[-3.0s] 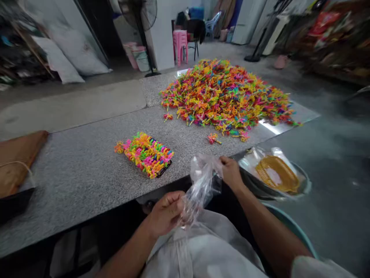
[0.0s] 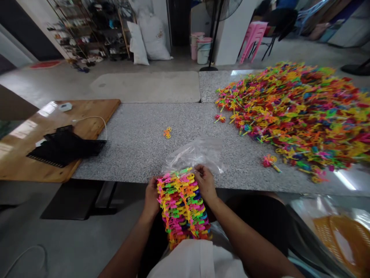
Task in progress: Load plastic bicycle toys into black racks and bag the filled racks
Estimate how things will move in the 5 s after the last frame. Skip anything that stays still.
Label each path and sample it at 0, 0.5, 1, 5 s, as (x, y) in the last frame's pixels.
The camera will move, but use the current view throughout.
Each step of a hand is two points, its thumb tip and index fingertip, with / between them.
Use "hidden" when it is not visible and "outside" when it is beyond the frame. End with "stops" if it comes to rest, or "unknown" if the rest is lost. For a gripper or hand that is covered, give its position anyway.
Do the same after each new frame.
clear plastic bag: (191, 161) (182, 164) (175, 162) (241, 199)
black rack filled with colorful toys: (183, 208) (180, 207) (179, 202) (250, 207)
left hand: (169, 183)/(164, 181) (159, 192)/(159, 190) (152, 175)/(152, 175) (214, 156)/(208, 167)
right hand: (194, 171)/(194, 171) (195, 177)/(193, 180) (192, 173)/(189, 172) (300, 265)/(282, 250)

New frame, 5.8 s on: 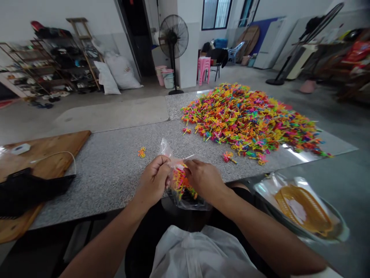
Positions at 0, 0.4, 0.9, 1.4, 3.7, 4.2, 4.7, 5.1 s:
clear plastic bag: (184, 185) (186, 188) (234, 198) outside hidden hidden hidden hidden
black rack filled with colorful toys: (184, 188) (185, 188) (238, 197) outside hidden hidden hidden hidden
black slotted rack: hidden hidden hidden hidden hidden hidden (252, 174) (187, 169)
left hand: (172, 165)/(168, 171) (170, 158)/(167, 166) (242, 153)/(239, 162) outside (165, 178)/(166, 177) (134, 185)/(134, 186) (154, 175)/(154, 174) (175, 178)/(175, 170)
right hand: (188, 168)/(185, 168) (202, 176)/(203, 166) (222, 202)/(245, 168) outside unknown

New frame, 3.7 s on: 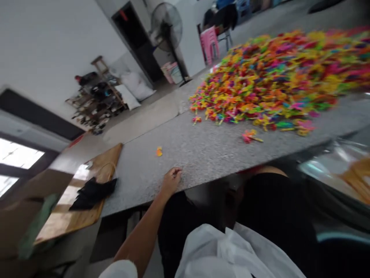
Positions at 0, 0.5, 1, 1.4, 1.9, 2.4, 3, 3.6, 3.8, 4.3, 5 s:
black slotted rack: hidden hidden (277, 151) (199, 159) (200, 161) (201, 165) (204, 162) (205, 159) stops
pink and orange bicycle toy: (250, 137) (250, 137) (250, 137) (250, 137) (236, 138) (186, 146) (186, 149) (182, 149) stops
left hand: (179, 172)/(181, 171) (153, 182)/(156, 183) (168, 171)/(170, 170) (190, 170)/(189, 162) (197, 169)/(195, 159) (201, 172)/(197, 159) (202, 172)/(197, 161) (184, 154)/(178, 148) (183, 150)/(182, 149) (183, 150)/(181, 150) (182, 150)/(183, 154)

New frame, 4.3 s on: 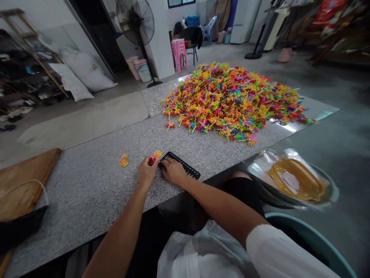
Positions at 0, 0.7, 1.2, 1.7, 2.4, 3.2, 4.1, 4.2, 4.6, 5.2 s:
green and pink bicycle toy: hidden hidden hidden (190, 127) (169, 148) (162, 149) (164, 150) (163, 151) (162, 152) (163, 154)
left hand: (157, 159)/(155, 159) (157, 159)/(157, 163) (155, 167)/(153, 167) (161, 166)/(158, 165) (162, 168)/(161, 168) (161, 169)/(162, 167) (159, 169)/(160, 170) (160, 169)/(160, 170) (159, 169)/(158, 172) (157, 169)/(155, 174)
right hand: (163, 168)/(163, 166) (163, 169)/(163, 167) (164, 161)/(164, 163) (189, 131)/(189, 134) (167, 155)/(167, 157) (162, 154)/(163, 153) (164, 155)/(164, 155) stops

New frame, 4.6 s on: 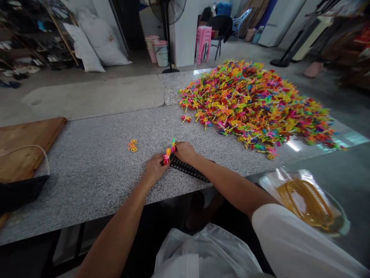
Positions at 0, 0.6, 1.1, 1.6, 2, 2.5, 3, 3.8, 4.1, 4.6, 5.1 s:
black slotted rack: (191, 167) (187, 171) (185, 171) (185, 174) (182, 172) (182, 171) (187, 172) (192, 171) (191, 172) (196, 172) (199, 169)
pink and orange bicycle toy: (167, 156) (164, 156) (163, 155) (171, 150) (170, 150) (169, 152) (168, 153) (172, 154) (172, 153) (174, 155) (176, 156)
green and pink bicycle toy: (173, 145) (174, 146) (175, 146) (175, 145) (175, 144) (175, 143) (181, 145) (184, 145) stops
pink, red and blue bicycle toy: hidden hidden hidden hidden hidden hidden (205, 124) (199, 143) (204, 146) (189, 156) (180, 159)
left hand: (167, 162)/(166, 164) (165, 161)/(163, 166) (164, 160)/(163, 161) (175, 151)/(172, 147) (173, 146)/(171, 148) (172, 147)/(166, 143) (162, 163)/(162, 156) (170, 161)/(170, 157) (169, 160)/(169, 156) (172, 163)/(173, 160) (173, 165)/(175, 163)
right hand: (174, 150)/(175, 149) (174, 149)/(175, 151) (174, 150)/(175, 150) (175, 152)/(174, 152) (173, 150)/(173, 152) (175, 152)/(174, 154) (206, 129)/(209, 130) (201, 151)/(203, 152) (206, 153)/(208, 154) (182, 163)/(185, 163) (178, 165)/(180, 163)

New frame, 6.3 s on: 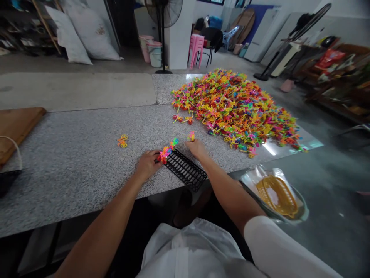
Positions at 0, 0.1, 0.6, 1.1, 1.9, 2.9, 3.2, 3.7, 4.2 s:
yellow and pink bicycle toy: (192, 137) (191, 144) (180, 145) (175, 147) (176, 147) (173, 147) stops
red and yellow bicycle toy: (188, 120) (188, 120) (188, 120) (188, 120) (188, 120) (190, 128) (191, 130) (191, 141) (189, 141)
left hand: (162, 161)/(163, 159) (162, 161)/(163, 158) (162, 161)/(163, 159) (162, 161)/(163, 159) (162, 161)/(163, 159) (158, 161)/(161, 157) (159, 160)/(161, 157) (171, 148)/(164, 141) (170, 149)/(168, 147)
right hand: (186, 144)/(186, 148) (180, 147)/(181, 151) (176, 151)/(176, 153) stops

